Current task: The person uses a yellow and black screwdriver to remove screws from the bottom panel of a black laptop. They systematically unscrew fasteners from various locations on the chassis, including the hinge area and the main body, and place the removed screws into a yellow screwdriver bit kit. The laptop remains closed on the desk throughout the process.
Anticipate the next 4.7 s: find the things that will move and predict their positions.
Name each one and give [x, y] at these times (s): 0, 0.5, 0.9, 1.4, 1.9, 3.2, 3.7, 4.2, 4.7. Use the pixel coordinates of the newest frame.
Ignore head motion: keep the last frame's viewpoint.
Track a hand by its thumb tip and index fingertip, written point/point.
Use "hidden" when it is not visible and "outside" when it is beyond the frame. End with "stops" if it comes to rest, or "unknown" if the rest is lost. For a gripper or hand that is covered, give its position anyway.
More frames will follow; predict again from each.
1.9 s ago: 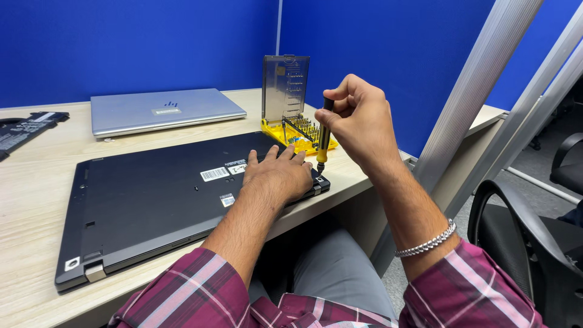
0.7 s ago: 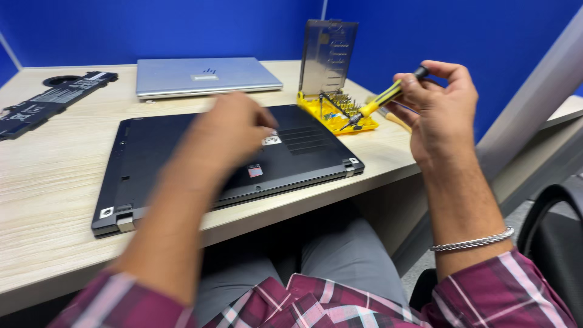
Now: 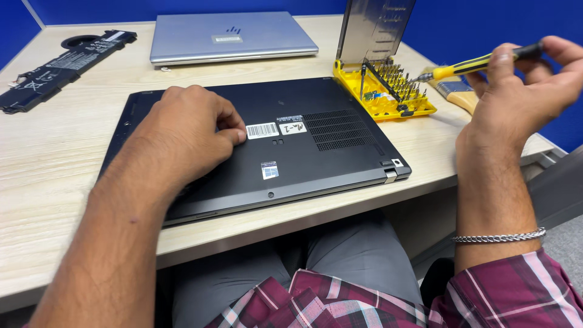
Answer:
yellow and black screwdriver: [474, 65] [493, 59] [473, 64] [460, 60] [429, 42] [454, 29] [460, 40] stops
white ribbon cable with small circuit board: [378, 96] [378, 96] [378, 96] [378, 96] [378, 96] hidden hidden [364, 67] [367, 72]
left hand: [239, 138]/[238, 134] [363, 115]/[356, 108] [416, 125]/[400, 108] [406, 125]/[390, 120] [411, 125]/[388, 122] [381, 75]/[369, 73] [384, 83]/[380, 82] [352, 59]/[349, 58] [386, 104]/[380, 97]
right hand: [500, 56]/[543, 43] [516, 49]/[553, 37] [498, 48]/[539, 29] [491, 46]/[484, 55] [452, 25]/[452, 43] [477, 14]/outside [482, 15]/[519, 2] [485, 13]/outside [478, 26]/[513, 10]

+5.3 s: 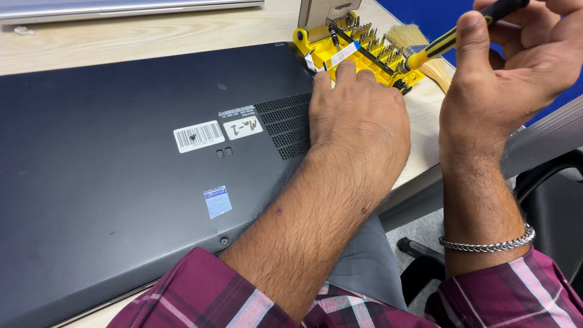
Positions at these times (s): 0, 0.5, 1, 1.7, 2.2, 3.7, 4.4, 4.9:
yellow and black screwdriver: [446, 42] [402, 47] [484, 21] outside outside [186, 19] outside outside
black laptop: [178, 159] [178, 159] [178, 159] [178, 159] [178, 159] [178, 159] [208, 154] [229, 158]
tiny black screw: hidden hidden hidden [337, 30] [193, 52] [118, 102] outside outside
left hand: [387, 122]/[378, 110] [391, 124]/[379, 110] [376, 94]/[373, 86] [331, 37]/[335, 29] [185, 63]/[189, 65] [76, 129]/[61, 120] [5, 216]/outside outside
right hand: [468, 40]/[514, 10] [409, 37]/[439, 14] outside/[533, 8] outside outside [176, 5]/outside unknown

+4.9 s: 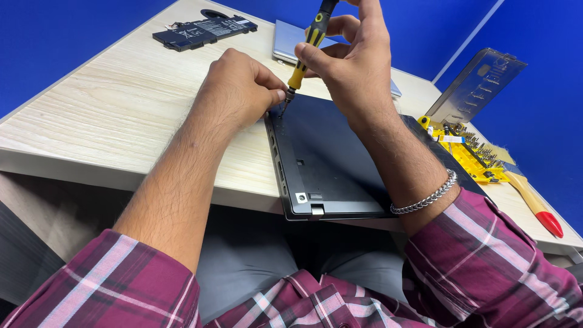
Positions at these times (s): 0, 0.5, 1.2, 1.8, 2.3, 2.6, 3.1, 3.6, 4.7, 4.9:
yellow and black screwdriver: [310, 46] [310, 47] [306, 53] [304, 56] [298, 62] stops
left hand: [282, 95]/[283, 89] [282, 97]/[284, 93] [284, 102]/[293, 89] [292, 99]/[291, 85] [295, 88]/[290, 82] [302, 91]/[295, 71] [302, 86]/[296, 65] [301, 87]/[296, 70] [289, 81]/[296, 67] [288, 82]/[301, 67]
right hand: [302, 48]/outside [301, 50]/outside [288, 53]/outside [297, 38]/outside [295, 27]/[312, 4] [287, 34]/[318, 18] [295, 21]/[305, 5] [294, 31]/[324, 16] [306, 25]/[310, 4] [297, 24]/[315, 2]

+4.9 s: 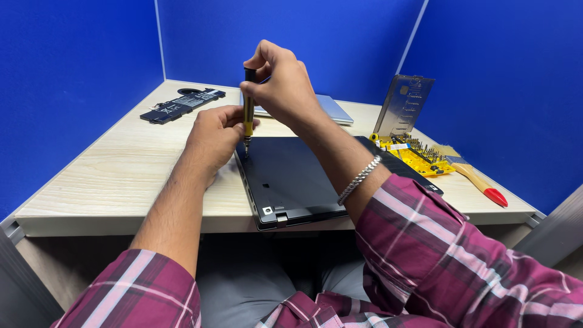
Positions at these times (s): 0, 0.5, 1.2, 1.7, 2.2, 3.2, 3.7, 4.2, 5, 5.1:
yellow and black screwdriver: [249, 108] [249, 107] [286, 103] [349, 109] [453, 141] [428, 136] [415, 127] [417, 129] [470, 143] [472, 146]
left hand: [245, 124]/[253, 112] [246, 122]/[246, 113] [257, 140]/[254, 137] [303, 123]/[302, 126] [380, 133]/[375, 135] [378, 132]/[374, 137] [376, 135]/[365, 131] [375, 135]/[369, 148] [400, 155]/[400, 153] [407, 161]/[405, 157]
right hand: [242, 84]/[252, 68] [246, 97]/[250, 63] [295, 92]/[311, 73] [361, 98]/[383, 91] [472, 138]/[490, 140] [444, 127]/[467, 132] [390, 126]/[451, 118] [391, 133]/[454, 117] [444, 142]/[513, 136] [446, 146]/[516, 140]

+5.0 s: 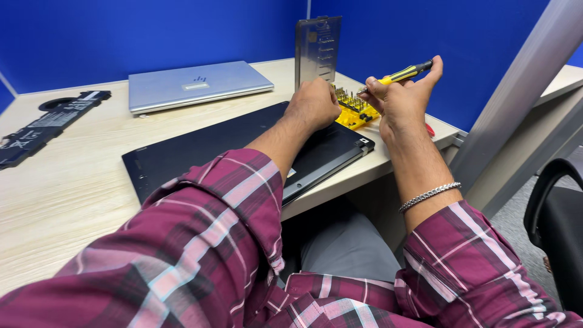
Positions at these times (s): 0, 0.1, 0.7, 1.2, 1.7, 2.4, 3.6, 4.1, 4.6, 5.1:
yellow and black screwdriver: [397, 77] [399, 79] [404, 84] [390, 82] [377, 86] [323, 77] [260, 79] [266, 80] [374, 72] [398, 85]
left hand: [334, 109]/[334, 105] [343, 113]/[341, 109] [348, 108]/[348, 103] [367, 163]/[346, 131] [346, 178]/[328, 140] [295, 113]/[285, 111] [241, 118]/[237, 120] [239, 128]/[241, 130] [307, 114]/[304, 106] [339, 126]/[330, 110]
right hand: [372, 82]/[433, 59] [376, 86]/[437, 61] [379, 98]/[441, 60] [369, 103]/[416, 48] [361, 105]/[399, 54] [302, 87]/[337, 55] [244, 89]/[290, 45] [242, 93]/[293, 45] [346, 78]/[401, 46] [374, 94]/[425, 67]

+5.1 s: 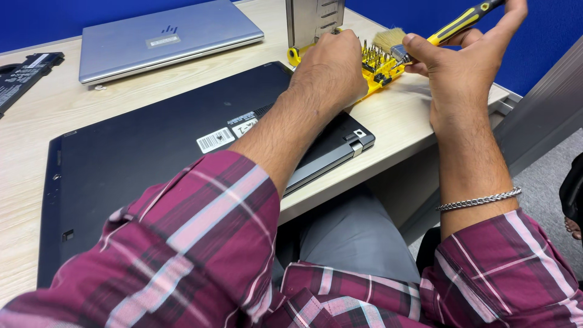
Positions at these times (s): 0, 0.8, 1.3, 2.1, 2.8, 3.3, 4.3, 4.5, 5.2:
yellow and black screwdriver: [453, 27] [418, 18] [400, 22] [396, 11] [401, 43] [394, 38] [393, 8] [375, 4] [329, 25]
left hand: [360, 90]/[349, 66] [338, 90]/[320, 63] [319, 83]/[317, 72] [322, 64]/[320, 71] [334, 79]/[320, 82] [336, 82]/[319, 86] [340, 76]/[326, 78] [338, 72]/[325, 75] [323, 65]/[321, 60]
right hand: [415, 43]/outside [400, 26]/outside [403, 9]/[396, 7] [389, 17]/[395, 9] [410, 40]/[414, 35] [402, 37]/[403, 34] [380, 18]/[392, 8] [362, 19]/outside [322, 38]/[330, 4]

